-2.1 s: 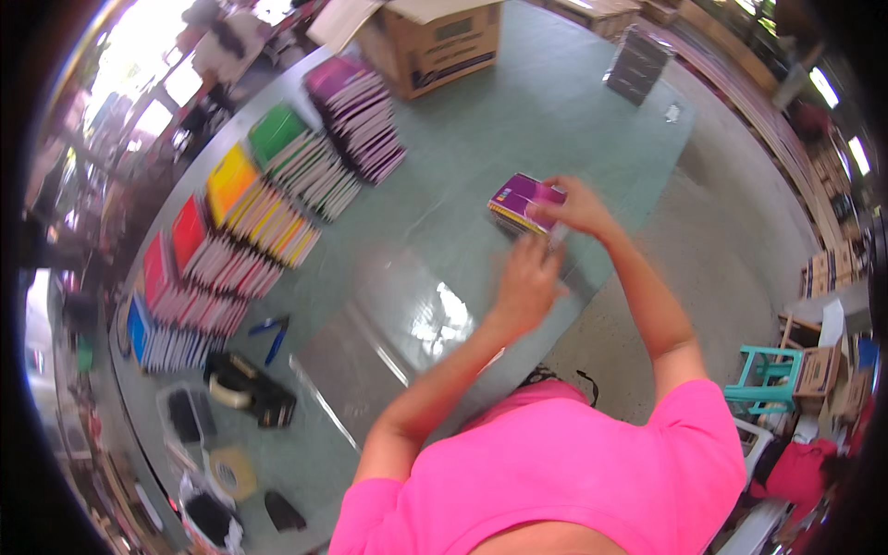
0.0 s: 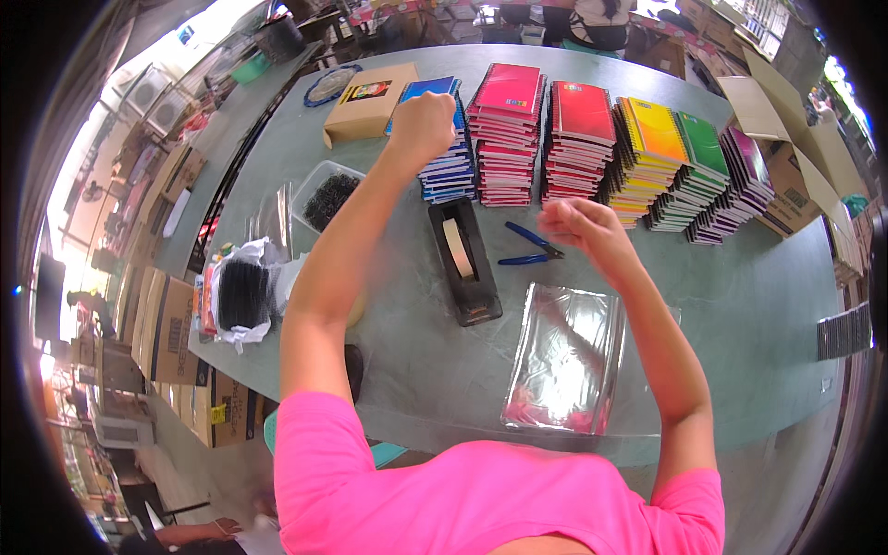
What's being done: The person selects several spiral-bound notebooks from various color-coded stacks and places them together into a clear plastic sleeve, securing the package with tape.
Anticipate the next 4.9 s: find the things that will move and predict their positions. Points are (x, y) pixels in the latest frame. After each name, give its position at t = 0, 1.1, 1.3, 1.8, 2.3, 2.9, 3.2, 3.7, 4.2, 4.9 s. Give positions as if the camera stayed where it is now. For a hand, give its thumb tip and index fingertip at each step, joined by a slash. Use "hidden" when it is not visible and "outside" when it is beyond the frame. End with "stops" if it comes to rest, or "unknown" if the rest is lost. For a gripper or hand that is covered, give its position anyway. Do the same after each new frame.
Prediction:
bundle of assorted spiral notebooks: (425, 100) (565, 221) (571, 230) (593, 264) (607, 256) (628, 261) (613, 280) (661, 292) (681, 298) (726, 310)
left hand: (453, 128)/(435, 116) (518, 119)/(511, 98) (538, 147)/(556, 137) (516, 101)/(532, 88) (561, 133)/(576, 120) (593, 155)/(594, 143) (668, 191)/(657, 161) (655, 166)/(651, 139) (707, 207)/(702, 178) (748, 194)/(747, 180)
right hand: (564, 207)/(547, 211) (576, 201)/(554, 211) (608, 199)/(576, 204) (613, 243)/(593, 244) (632, 242)/(609, 242) (648, 258)/(630, 246) (637, 274)/(622, 267) (681, 295)/(663, 280) (697, 302)/(678, 291) (745, 308)/(728, 294)

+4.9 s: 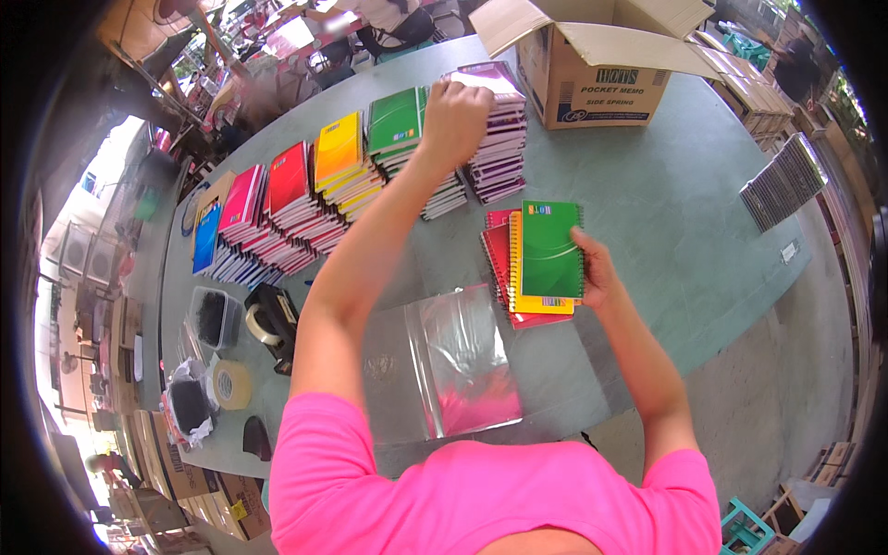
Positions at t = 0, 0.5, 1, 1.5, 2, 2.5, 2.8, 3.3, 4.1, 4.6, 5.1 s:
bundle of assorted spiral notebooks: (541, 258) (570, 265) (498, 366) (377, 387) (397, 380) (437, 376) (432, 366) (415, 366) stops
clear plastic wrapping sheet: hidden hidden hidden (408, 387) (408, 387) (408, 387) (408, 387) (408, 387) (440, 374) (447, 371) (435, 376)
left hand: (494, 120)/(486, 105) (509, 117)/(492, 103) (473, 375)/(485, 340) (410, 406)/(374, 359) (423, 407)/(380, 354) (444, 400)/(412, 362) (442, 398)/(410, 358) (432, 396)/(429, 370) (508, 399)/(494, 399) (497, 398)/(491, 399) (480, 408)/(476, 412)
right hand: (567, 244)/(540, 238) (587, 225)/(557, 228) (502, 320)/(484, 318) (401, 414)/(397, 342) (403, 416)/(423, 352) (435, 407)/(449, 357) (430, 399)/(448, 349) (419, 367)/(461, 365) (490, 304)/(513, 327) (498, 382)/(508, 394) (503, 365)/(509, 373)

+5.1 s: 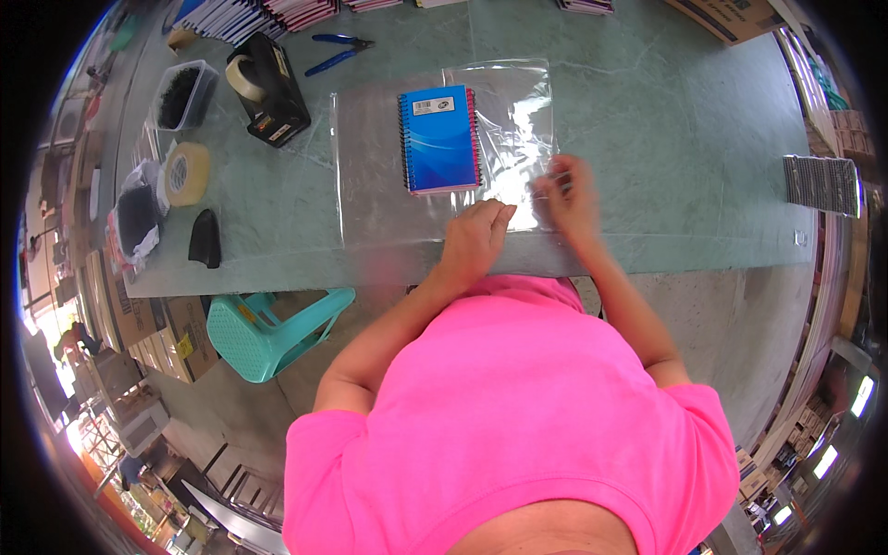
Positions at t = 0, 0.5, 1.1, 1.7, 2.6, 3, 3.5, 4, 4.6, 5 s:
clear plastic wrapping sheet: (465, 153) (459, 152) (432, 123) (422, 140) (436, 145) (441, 147) (439, 142) (436, 148) (442, 149) (438, 131)
left hand: (507, 209)/(498, 215) (503, 218)/(499, 203) (454, 45)/(455, 24) (394, 109)/(401, 96) (448, 163)/(433, 167) (447, 167)/(428, 169) (420, 146)/(415, 146) (264, 120)/(277, 127) (458, 136)/(447, 116) (440, 153)/(398, 103)
right hand: (545, 166)/(543, 182) (506, 147)/(514, 159) (434, 184)/(444, 169) (449, 187)/(437, 134) (438, 185)/(423, 118) (409, 115)/(415, 98) (470, 156)/(451, 137) (465, 158)/(453, 123) (451, 167)/(456, 88) (466, 148)/(491, 99)

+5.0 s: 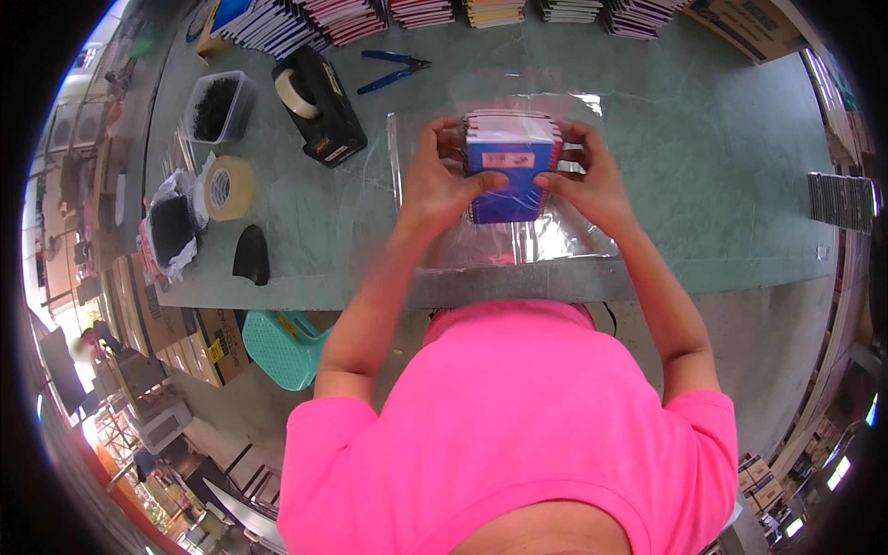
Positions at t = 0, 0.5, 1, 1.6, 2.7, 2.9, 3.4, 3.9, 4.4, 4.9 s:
left hand: (508, 187)/(462, 131) (503, 226)/(486, 140) (493, 195)/(490, 128) (465, 205)/(489, 169) (482, 180)/(487, 157) (478, 202)/(487, 180) (428, 167)/(424, 148) (327, 142)/(332, 153) (498, 180)/(494, 197) (498, 217)/(479, 223)
right hand: (532, 182)/(552, 131) (508, 190)/(530, 140) (537, 203)/(570, 153) (532, 205)/(516, 176) (518, 174)/(508, 153) (527, 203)/(512, 176) (518, 194)/(503, 172) (517, 184)/(511, 157) (504, 192)/(508, 141) (501, 169)/(484, 115)

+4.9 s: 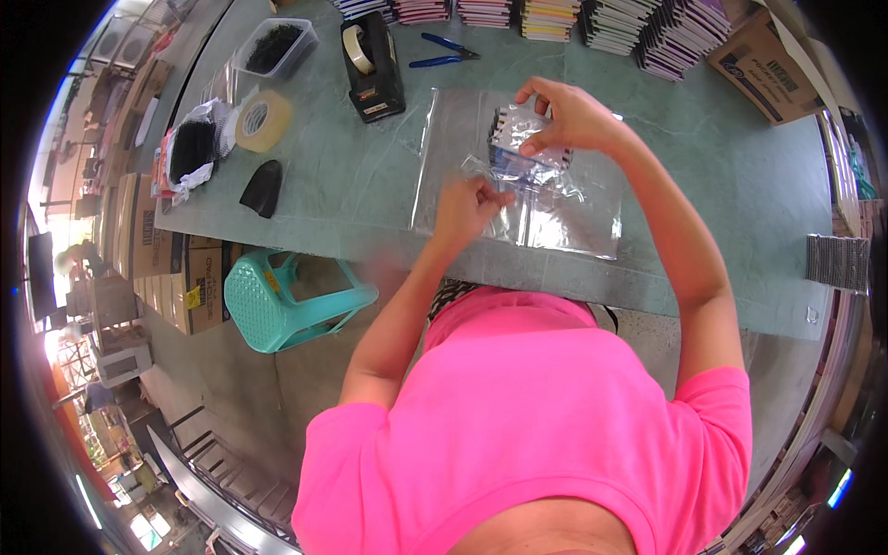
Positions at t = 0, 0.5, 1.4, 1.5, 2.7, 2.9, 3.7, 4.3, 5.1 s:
bundle of assorted spiral notebooks: (529, 146) (526, 106) (524, 132) (525, 132) (518, 143) (519, 142) (518, 149) stops
clear plastic wrapping sheet: (529, 146) (517, 97) (525, 127) (526, 127) (519, 141) (519, 142) (519, 146) (516, 140) (516, 149)
left hand: (512, 199)/(492, 203) (506, 166)/(491, 121) (496, 72)/(516, 100) (495, 74)/(515, 100) (481, 199)/(498, 188) (479, 124)/(493, 113) (516, 135)/(517, 107) (518, 147)/(509, 101) (501, 165)/(508, 150)
right hand: (526, 148)/(521, 100) (568, 150)/(568, 79) (554, 90)/(535, 92) (552, 91)/(535, 92) (548, 179)/(538, 144) (540, 175)/(527, 144) (536, 189)/(522, 160) (527, 164)/(530, 159) (541, 167)/(529, 146)

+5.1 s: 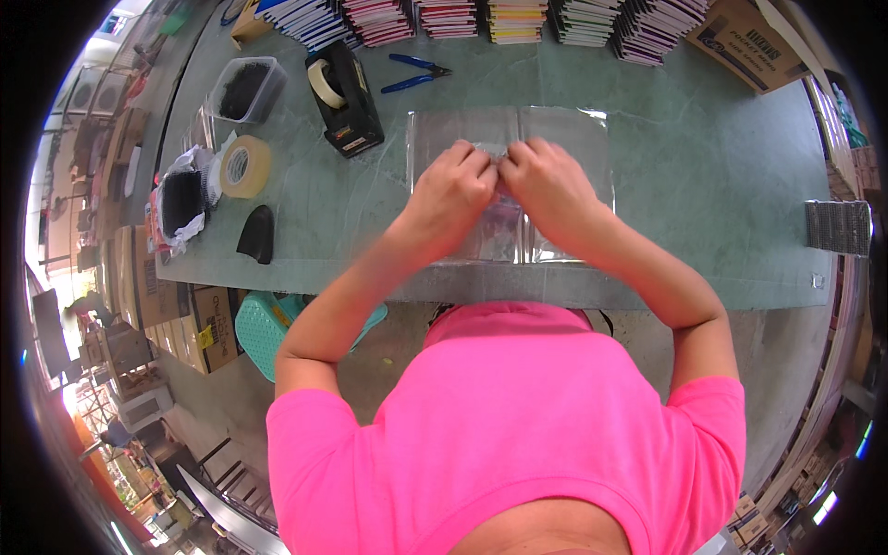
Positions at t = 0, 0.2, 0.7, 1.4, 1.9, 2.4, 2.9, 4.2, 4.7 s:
bundle of assorted spiral notebooks: (499, 173) (500, 175) (502, 182) (504, 179) (494, 175) (613, 172) (759, 214) hidden hidden
clear plastic wrapping sheet: (499, 173) (500, 175) (502, 182) (504, 179) (494, 175) (613, 172) (759, 214) hidden hidden
blue spiral notebook: hidden hidden hidden hidden hidden hidden hidden outside (373, 32)
left hand: (487, 192)/(491, 176) (483, 210)/(494, 190) (329, 113)/(324, 114) (394, 160)/(403, 172) (486, 210)/(466, 202) (601, 219)/(633, 167) (676, 299)/(686, 288) (296, 8)/outside (299, 14)/(295, 2)
right hand: (527, 188)/(512, 168) (527, 207)/(508, 171) (525, 195)/(494, 166) (515, 192)/(500, 148) (494, 195)/(487, 135) (659, 158)/(637, 164) (748, 240)/(768, 224) (482, 13)/(464, 22) (380, 10)/(373, 19)

